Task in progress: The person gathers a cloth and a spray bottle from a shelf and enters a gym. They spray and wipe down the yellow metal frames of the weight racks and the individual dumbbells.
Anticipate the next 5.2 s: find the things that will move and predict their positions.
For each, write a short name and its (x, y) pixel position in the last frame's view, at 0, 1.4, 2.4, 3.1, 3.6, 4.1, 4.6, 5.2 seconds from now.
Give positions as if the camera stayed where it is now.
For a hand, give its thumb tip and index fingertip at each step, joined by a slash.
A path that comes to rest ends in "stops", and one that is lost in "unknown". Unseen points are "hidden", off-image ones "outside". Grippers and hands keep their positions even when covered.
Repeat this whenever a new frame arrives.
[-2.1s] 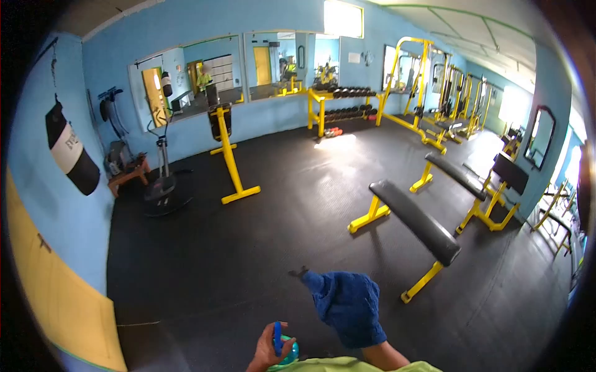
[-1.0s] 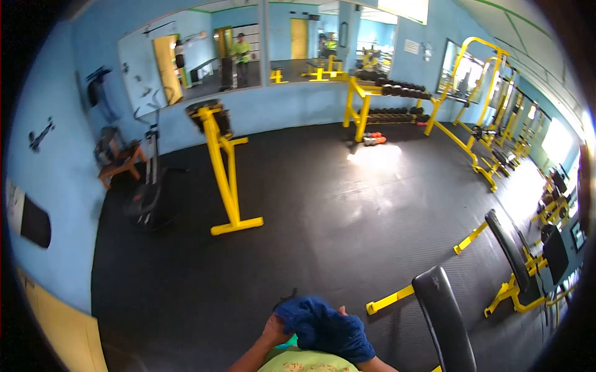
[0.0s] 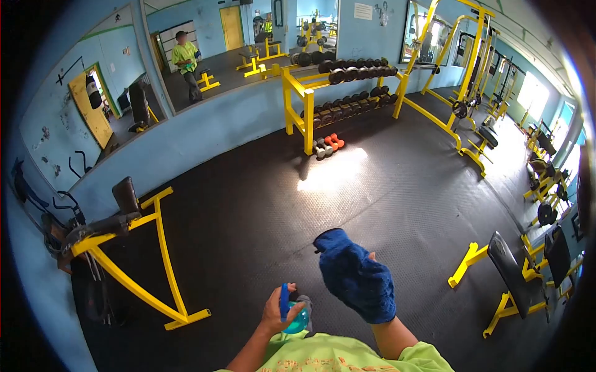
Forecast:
teal spray bottle with blue trigger: (292, 312) (307, 107) (301, 95) (296, 91) (293, 88) (299, 91) (299, 95) (291, 95)
blue and gray cleaning cloth: (356, 277) (334, 83) (303, 92) (293, 86) (289, 85) (287, 85) (297, 100) (290, 92)
left hand: (305, 307)/(292, 290) (311, 106)/(309, 104) (304, 94)/(302, 94) (299, 90)/(296, 91) (295, 87)/(292, 87) (300, 90)/(298, 90) (301, 94)/(298, 94) (293, 94)/(290, 94)
right hand: (371, 260)/(343, 258) (333, 78)/(330, 80) (303, 94)/(305, 93) (298, 85)/(295, 81) (290, 89)/(290, 86) (291, 88)/(286, 84) (298, 100)/(295, 99) (292, 91)/(289, 92)

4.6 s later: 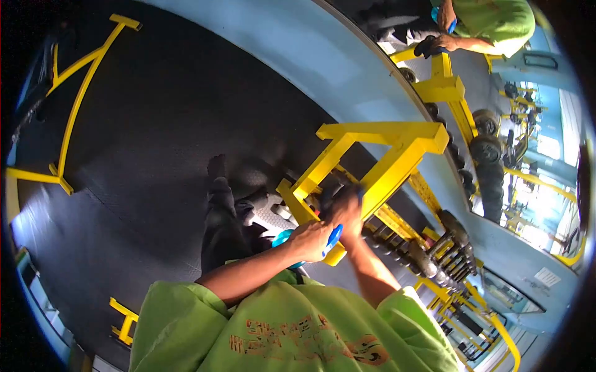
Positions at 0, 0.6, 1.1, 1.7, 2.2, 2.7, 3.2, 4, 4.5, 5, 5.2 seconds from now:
teal spray bottle with blue trigger: (321, 242) (313, 223) (344, 183) (295, 174) (306, 170) (296, 169) (301, 162) (281, 176) (275, 186) (260, 190) (256, 193)
blue and gray cleaning cloth: (341, 198) (357, 182) (396, 123) (362, 130) (395, 122) (355, 131) (319, 156) (302, 175) (298, 200) (295, 175) (292, 181)
left hand: (324, 248)/(326, 233) (316, 232)/(319, 214) (372, 184)/(371, 169) (320, 171)/(322, 158) (329, 165)/(332, 157) (316, 164)/(319, 155) (304, 165)/(304, 155) (285, 178)/(287, 169) (278, 189)/(278, 180) (272, 190)/(272, 182) (268, 193)/(270, 186)
right hand: (340, 204)/(344, 190) (360, 190)/(361, 177) (396, 139)/(402, 125) (373, 134)/(376, 122) (385, 127)/(408, 118) (365, 136)/(369, 124) (314, 162)/(330, 149) (302, 171)/(321, 174) (291, 199)/(307, 199) (295, 181)/(303, 174) (291, 189)/(298, 178)

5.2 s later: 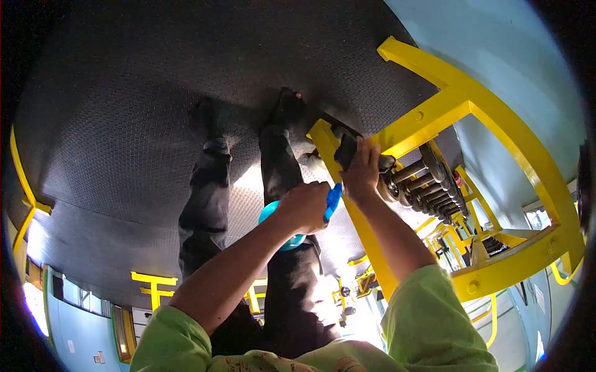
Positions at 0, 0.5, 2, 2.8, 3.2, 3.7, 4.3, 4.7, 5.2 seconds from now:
teal spray bottle with blue trigger: (300, 219) (285, 212) (270, 272) (317, 349) (362, 319) (405, 321) (419, 339) (428, 335) (436, 346)
blue and gray cleaning cloth: (350, 152) (341, 180) (355, 242) (342, 317) (375, 307) (409, 300) (473, 255) (475, 261) (513, 271)
left hand: (326, 220)/(324, 197) (306, 223)/(309, 200) (277, 270)/(279, 258) (323, 344)/(332, 340) (366, 316)/(373, 309) (414, 314)/(419, 312) (422, 332)/(431, 329) (431, 328)/(439, 326) (441, 340)/(447, 337)
right hand: (348, 169)/(360, 146) (303, 192)/(305, 192) (365, 247)/(375, 235) (349, 319)/(346, 312) (377, 308)/(374, 305) (406, 303)/(406, 300) (470, 266)/(476, 254) (467, 267)/(480, 259) (515, 272)/(521, 265)

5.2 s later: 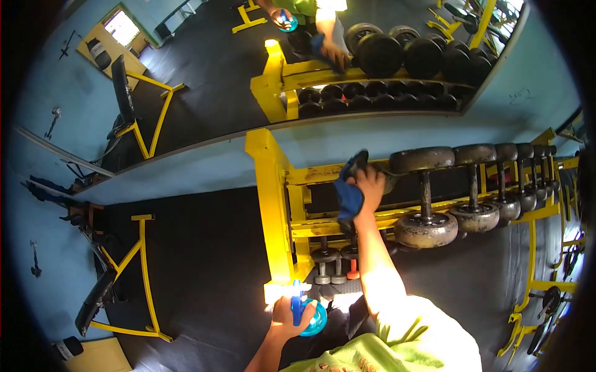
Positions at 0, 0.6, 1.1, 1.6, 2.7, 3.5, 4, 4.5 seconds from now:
teal spray bottle with blue trigger: (305, 313) (298, 306) (315, 321) (444, 329) (565, 225) (566, 209) (569, 206) (572, 198)
blue and gray cleaning cloth: (354, 187) (352, 170) (356, 294) (492, 315) (568, 237) (560, 181) (551, 163) (552, 169)
left hand: (313, 307)/(303, 294) (306, 302)/(298, 287) (328, 309)/(324, 287) (450, 328)/(456, 313) (566, 228)/(566, 220) (567, 206)/(564, 203) (569, 203)/(567, 200) (572, 195)/(569, 193)
right hand: (352, 184)/(357, 172) (344, 176)/(351, 173) (370, 293)/(364, 289) (497, 319)/(495, 303) (569, 239)/(569, 235) (561, 190)/(559, 185) (552, 175)/(550, 167) (555, 179)/(553, 173)

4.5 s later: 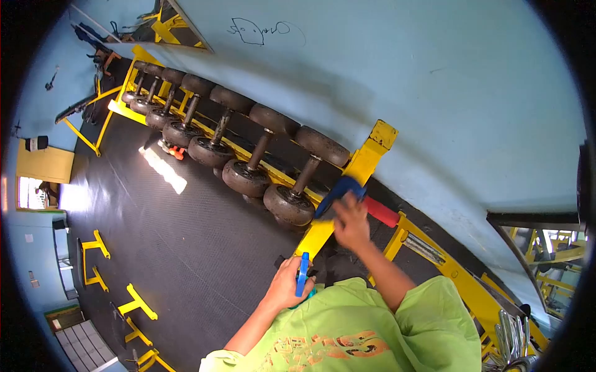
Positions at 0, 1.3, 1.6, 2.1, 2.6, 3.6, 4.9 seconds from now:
teal spray bottle with blue trigger: (303, 282) (298, 296) (295, 294) (278, 302) (264, 311) (281, 292) (312, 246)
blue and gray cleaning cloth: (339, 196) (376, 164) (364, 187) (348, 214) (322, 266) (403, 162) (386, 155)
left hand: (313, 281)/(308, 265) (308, 294)/(304, 277) (306, 294)/(302, 277) (287, 301)/(288, 285) (272, 312)/(276, 298) (291, 294)/(294, 276) (321, 247)/(319, 229)
right hand: (337, 220)/(336, 204) (370, 177)/(374, 168) (364, 191)/(368, 188) (339, 227)/(346, 222) (311, 270)/(314, 261) (378, 184)/(395, 168) (393, 148)/(389, 138)

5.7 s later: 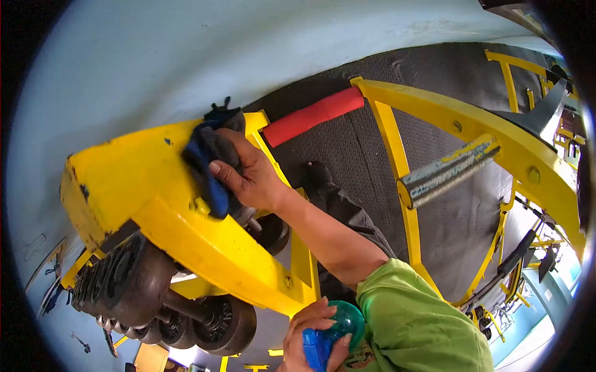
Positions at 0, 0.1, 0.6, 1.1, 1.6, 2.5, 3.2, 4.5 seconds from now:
teal spray bottle with blue trigger: (331, 337) (336, 320) (334, 278) (329, 279) (331, 279) (350, 296) (337, 327) (337, 334)
blue and gray cleaning cloth: (212, 158) (236, 132) (248, 121) (204, 148) (258, 134) (296, 267) (273, 250) (361, 264)
left hand: (350, 337)/(324, 322) (353, 319)/(331, 301) (351, 276)/(325, 259) (344, 275)/(318, 260) (347, 276)/(321, 260) (363, 293)/(351, 276) (353, 327)/(330, 315) (346, 331)/(338, 323)
right hand: (219, 160)/(222, 130) (235, 138)/(237, 120) (250, 129)/(249, 114) (200, 199)/(195, 160) (257, 165)/(244, 148) (308, 268)/(300, 264) (275, 256)/(270, 263) (372, 277)/(374, 269)

